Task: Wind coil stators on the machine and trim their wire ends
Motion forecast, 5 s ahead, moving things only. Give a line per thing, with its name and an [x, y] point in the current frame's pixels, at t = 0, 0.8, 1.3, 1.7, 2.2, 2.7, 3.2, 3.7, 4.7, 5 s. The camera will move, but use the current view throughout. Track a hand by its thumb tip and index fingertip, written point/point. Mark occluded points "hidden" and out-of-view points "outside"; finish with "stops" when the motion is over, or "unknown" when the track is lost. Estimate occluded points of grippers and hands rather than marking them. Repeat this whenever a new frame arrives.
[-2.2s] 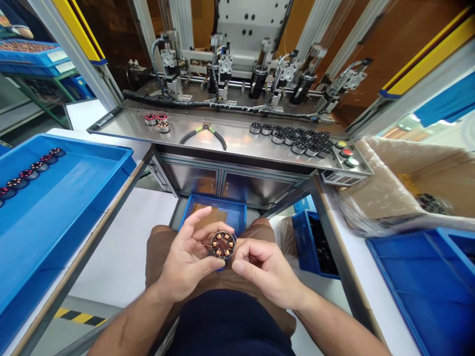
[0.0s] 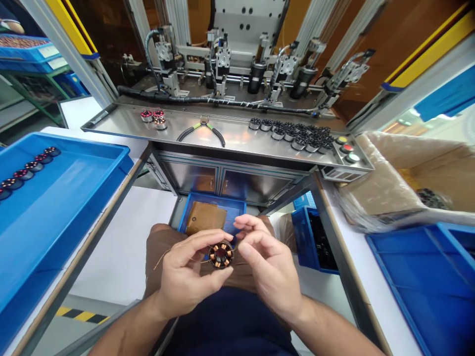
copper-wound stator: [220, 255] [219, 258] [220, 261] [220, 260] [228, 267] [233, 264] [233, 257] [236, 249] [241, 258] [236, 260]
left hand: [228, 269]/[226, 239] [226, 270]/[226, 241] [227, 282]/[234, 249] [227, 276]/[231, 243] [238, 290]/[240, 253] [244, 290]/[242, 249] [245, 276]/[231, 244] [229, 258]/[234, 242] [233, 272]/[237, 252] [242, 290]/[229, 256]
right hand: [240, 245]/[243, 255] [240, 261]/[240, 268] [245, 271]/[241, 263] [244, 276]/[240, 279] [244, 291]/[242, 265] [253, 278]/[246, 280] [254, 263]/[247, 267] [254, 254]/[250, 260] [262, 266]/[256, 271] [253, 254]/[252, 272]

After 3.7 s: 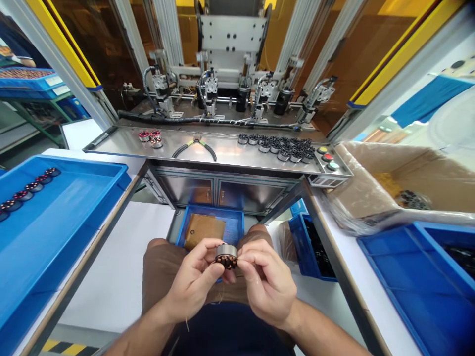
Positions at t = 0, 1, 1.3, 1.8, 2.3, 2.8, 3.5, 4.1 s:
copper-wound stator: [226, 257] [230, 265] [227, 267] [231, 270] [228, 275] [230, 271] [227, 295] [204, 293]
left hand: [220, 265]/[226, 251] [223, 277]/[227, 259] [233, 296]/[219, 263] [226, 286]/[218, 258] [217, 270]/[235, 271] [228, 283]/[234, 259] [202, 271]/[232, 275] [178, 278]/[210, 268]
right hand: [244, 261]/[239, 267] [249, 270]/[244, 276] [242, 260]/[242, 278] [241, 257]/[240, 274] [249, 281]/[241, 281] [245, 290]/[254, 252] unknown

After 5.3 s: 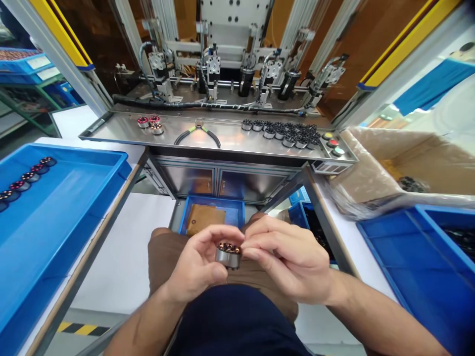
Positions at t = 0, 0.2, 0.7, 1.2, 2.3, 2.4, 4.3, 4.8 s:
copper-wound stator: [229, 255] [224, 243] [219, 237] [235, 248] [229, 246] [228, 245] [132, 242] [117, 248]
green and black cutting pliers: [198, 131] [198, 131] [198, 131] [198, 131] [198, 131] [198, 131] hidden [192, 104]
left hand: [227, 275]/[232, 236] [230, 267]/[226, 239] [220, 260]/[216, 229] [231, 273]/[226, 230] [233, 263]/[230, 234] [228, 259]/[228, 234] [134, 242]/[133, 234] [116, 249]/[116, 241]
right hand: [250, 250]/[242, 255] [251, 245]/[246, 252] [246, 240]/[231, 261] [234, 264]/[238, 235] [251, 252]/[252, 259] [262, 239]/[262, 247] unknown

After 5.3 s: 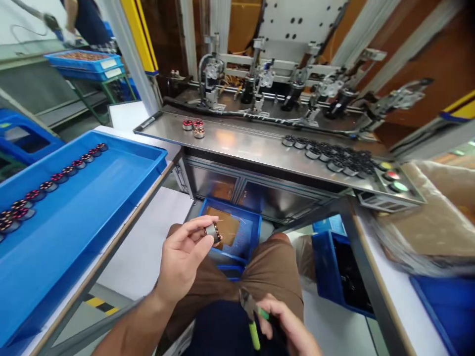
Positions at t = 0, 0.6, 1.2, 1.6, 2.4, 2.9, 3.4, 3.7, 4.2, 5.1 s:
copper-wound stator: [212, 233] [227, 254] [231, 256] [231, 259] [236, 265] [238, 267] [229, 260] [234, 264] [235, 270] [224, 263]
green and black cutting pliers: [252, 314] [262, 300] [258, 294] [257, 293] [260, 287] [262, 282] [278, 299] [273, 305] [268, 307] [295, 284]
left hand: [209, 238]/[210, 224] [229, 266]/[225, 240] [234, 269]/[231, 243] [228, 266]/[230, 254] [230, 276]/[235, 263] [233, 281]/[241, 269] [225, 267]/[235, 257] [224, 270]/[237, 263] [226, 276]/[236, 268] [218, 269]/[227, 264]
right hand: outside/[252, 311] [261, 318]/[251, 279] [260, 314]/[246, 276] [262, 318]/[248, 272] [264, 313]/[251, 267] [263, 305]/[248, 265] [290, 340]/[267, 284] outside/[260, 290] outside/[266, 292] [289, 324]/[271, 275]

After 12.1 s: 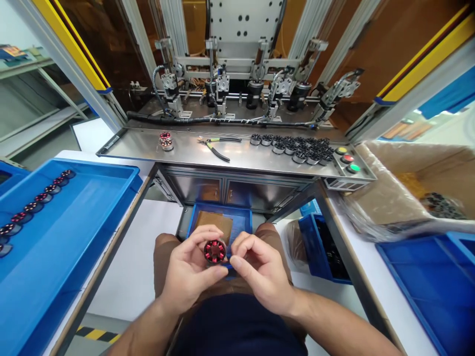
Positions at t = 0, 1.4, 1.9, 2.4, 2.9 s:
red-wound stator: [215, 252] [228, 247] [227, 263] [224, 270] [227, 273]
left hand: [226, 272]/[218, 238] [229, 260]/[221, 241] [233, 273]/[229, 250] [230, 285]/[232, 259] [237, 292]/[232, 258]
right hand: [235, 259]/[240, 264] [239, 264]/[242, 259] [247, 257]/[248, 266] [243, 272]/[240, 274] [248, 294]/[247, 271]

